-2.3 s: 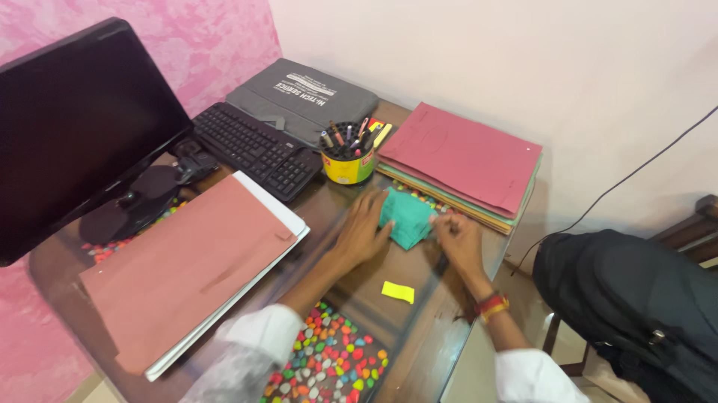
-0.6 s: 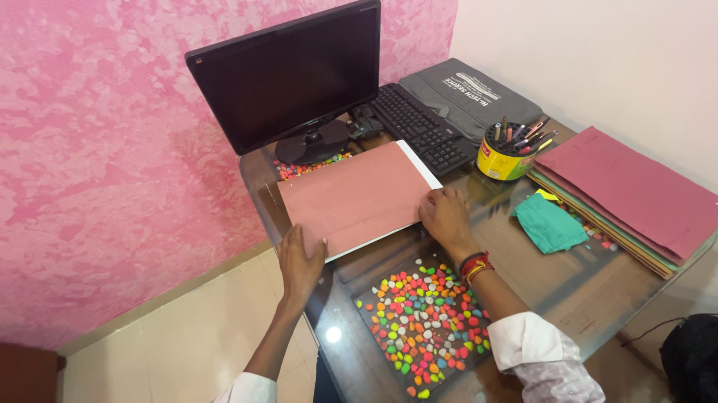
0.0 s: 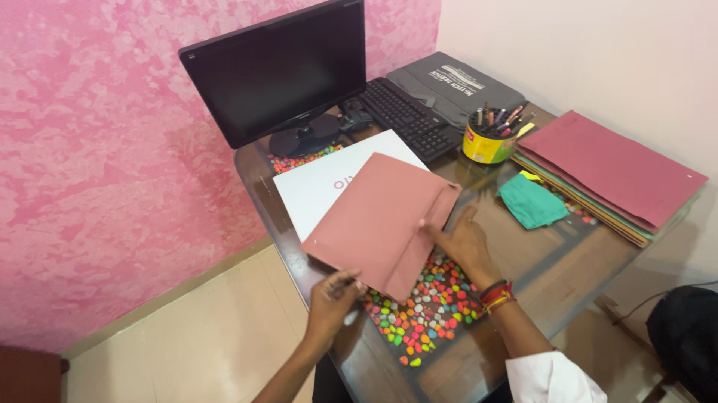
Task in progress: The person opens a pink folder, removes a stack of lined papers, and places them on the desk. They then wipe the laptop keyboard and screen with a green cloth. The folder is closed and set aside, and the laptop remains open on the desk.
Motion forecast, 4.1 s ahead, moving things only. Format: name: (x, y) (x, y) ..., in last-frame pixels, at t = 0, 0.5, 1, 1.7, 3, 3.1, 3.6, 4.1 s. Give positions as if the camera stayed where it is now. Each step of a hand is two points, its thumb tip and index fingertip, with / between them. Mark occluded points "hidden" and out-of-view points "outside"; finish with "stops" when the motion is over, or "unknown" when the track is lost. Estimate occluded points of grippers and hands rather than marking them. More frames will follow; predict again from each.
pink folder: (381, 224) (403, 256) (404, 258) (411, 254) (391, 307) (375, 311) (332, 319) (292, 252)
left hand: (359, 286)/(359, 272) (408, 347)/(411, 326) (427, 338)/(415, 282) (432, 341)/(432, 299) (323, 371)/(320, 342) (296, 373)/(292, 350) (278, 355)/(272, 338) (187, 225)/(209, 197)
right hand: (425, 226)/(468, 212) (452, 258)/(464, 242) (462, 249)/(452, 248) (427, 303)/(408, 283) (466, 306)/(476, 288) (453, 320)/(462, 299) (427, 353)/(432, 340) (473, 237)/(430, 240)

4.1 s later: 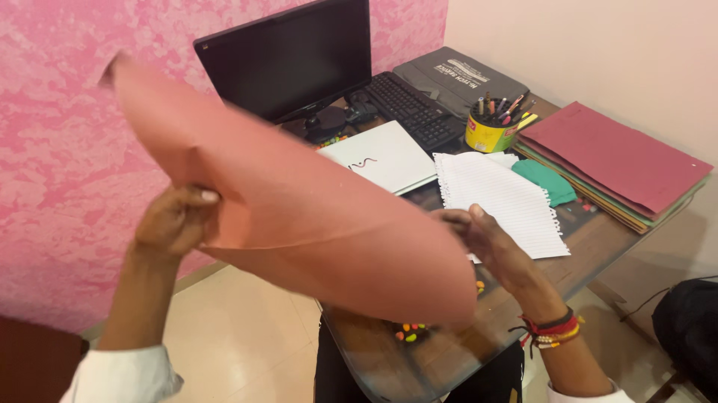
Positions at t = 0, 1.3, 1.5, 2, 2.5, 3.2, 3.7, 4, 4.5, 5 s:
pink folder: (303, 218) (409, 297) (410, 291) (409, 291) (406, 291) (408, 291) (418, 290) stops
stack of papers: (499, 201) (499, 201) (503, 199) (499, 203) (497, 203) (437, 108) (387, 168) (386, 163) (379, 159) (373, 155)
left hand: (207, 197)/(226, 173) (413, 300)/(417, 262) (414, 301)/(419, 263) (414, 301)/(419, 263) (413, 302)/(418, 264) (433, 291)/(439, 255) (463, 283)/(468, 244) (459, 283)/(459, 243) (436, 306)/(436, 264) (439, 304)/(439, 263)
right hand: (472, 208)/(432, 215) (487, 263)/(504, 243) (453, 243)/(494, 206) (453, 236)/(486, 210) (456, 236)/(480, 211) (466, 149)/(475, 129) (392, 197)/(390, 192) (364, 211)/(373, 182) (413, 197)/(403, 187) (394, 194)/(395, 192)

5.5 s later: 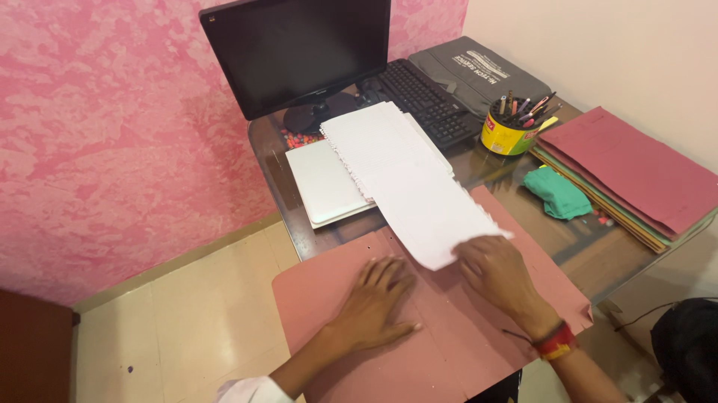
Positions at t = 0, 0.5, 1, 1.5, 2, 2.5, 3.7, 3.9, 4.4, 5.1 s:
lined paper sheet: (432, 207) (444, 248) (448, 262) (439, 275) (439, 275) (439, 275) (439, 275) (439, 275) (439, 275) hidden
lined paper sheet: hidden (378, 153) (378, 153) (378, 153) (378, 153) (377, 159) (411, 176) (429, 203) (458, 292) (444, 269)
lined paper sheet: hidden hidden hidden hidden hidden hidden (369, 180) (392, 180) stops
left hand: (418, 327)/(412, 277) (407, 305)/(384, 249) (409, 296)/(390, 248) (400, 279)/(379, 236) (400, 276)/(378, 232) (400, 281)/(377, 237) (397, 278)/(374, 236) (397, 280)/(375, 237) (392, 280)/(368, 234) (392, 273)/(376, 235)
right hand: (462, 261)/(457, 253) (442, 274)/(440, 242) (439, 291)/(441, 258) (414, 221)/(416, 210) (395, 199)/(389, 190) (393, 200)/(390, 197) (440, 209)/(435, 203) (463, 244)/(454, 239) (506, 338)/(499, 328) (474, 316)/(468, 301)

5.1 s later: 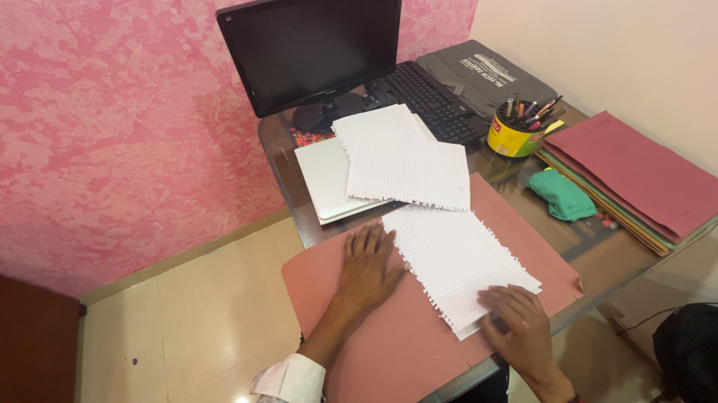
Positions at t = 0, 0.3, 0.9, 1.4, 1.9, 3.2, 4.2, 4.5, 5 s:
lined paper sheet: (408, 175) (408, 175) (425, 160) (465, 246) (465, 259) (468, 265) (465, 274) stops
left hand: (405, 267)/(390, 230) (406, 268)/(391, 232) (406, 267)/(391, 231) (407, 270)/(391, 232) (403, 267)/(388, 230) (424, 245)/(407, 212) (419, 258)/(412, 217) (417, 253)/(412, 215) (423, 297)/(407, 229)
right hand: (486, 314)/(481, 298) (456, 270)/(458, 252) (469, 183)/(471, 170) (463, 292)/(456, 274) (434, 326)/(445, 295) (505, 280)/(531, 256) (502, 283)/(526, 265) (498, 282)/(521, 267) (512, 279)/(527, 265)

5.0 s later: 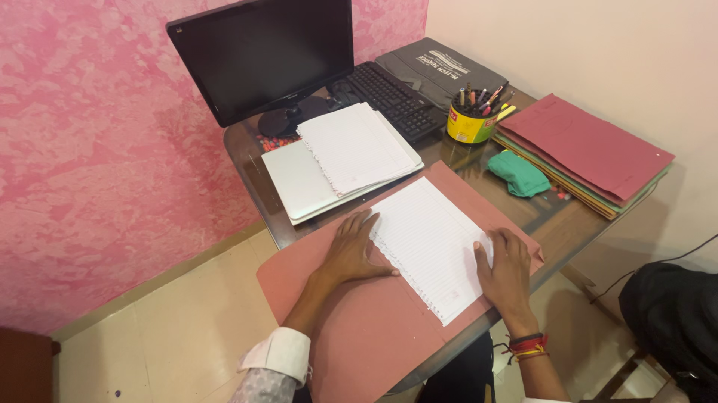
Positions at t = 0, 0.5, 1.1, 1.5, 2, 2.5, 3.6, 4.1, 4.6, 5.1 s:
lined paper sheet: (357, 148) (357, 148) (349, 140) (342, 135) (417, 206) (422, 230) (414, 243) (414, 243) (414, 243) hidden
lined paper sheet: hidden hidden hidden hidden (349, 139) (349, 139) (343, 139) (342, 133) (427, 211) (425, 239)
left hand: (396, 276)/(375, 213) (391, 259)/(376, 214) (391, 252)/(376, 209) (389, 252)/(375, 208) (385, 245)/(359, 204) (379, 245)/(363, 210) (389, 246)/(362, 214) (390, 242)/(362, 212) (383, 247)/(350, 203) (375, 243)/(355, 207)
right hand: (476, 246)/(489, 232) (467, 243)/(487, 225) (370, 176)/(373, 180) (371, 172)/(373, 164) (458, 246)/(446, 230) (460, 283)/(448, 256) (379, 172)/(379, 172) (393, 149)/(396, 143) (459, 253)/(451, 241) (468, 272)/(457, 266)

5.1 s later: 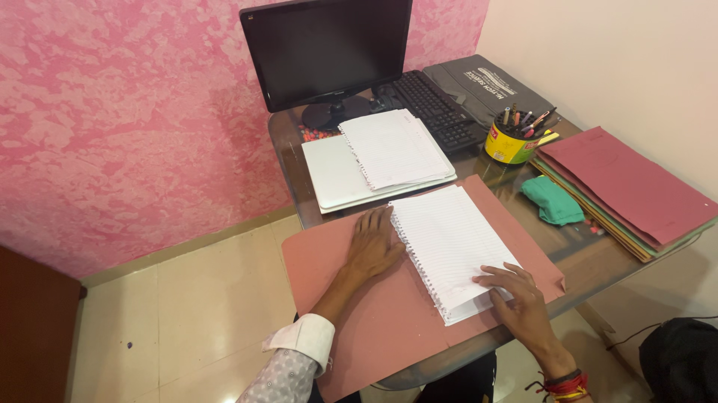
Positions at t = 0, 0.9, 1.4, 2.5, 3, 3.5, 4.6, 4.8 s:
lined paper sheet: (454, 249) (453, 247) (446, 266) (446, 266) hidden hidden hidden hidden
lined paper sheet: (394, 149) (394, 149) (388, 140) (434, 186) (457, 242) (454, 249) (447, 259) (447, 259)
left hand: (401, 246)/(387, 208) (417, 259)/(393, 214) (418, 261)/(392, 210) (417, 254)/(390, 208) (405, 252)/(383, 205) stops
right hand: (491, 290)/(480, 281) (461, 288)/(471, 256) (390, 187)/(388, 172) (440, 225)/(435, 212) (469, 291)/(459, 277) (449, 320)/(447, 298) (392, 184)/(390, 167) (390, 177)/(393, 182)

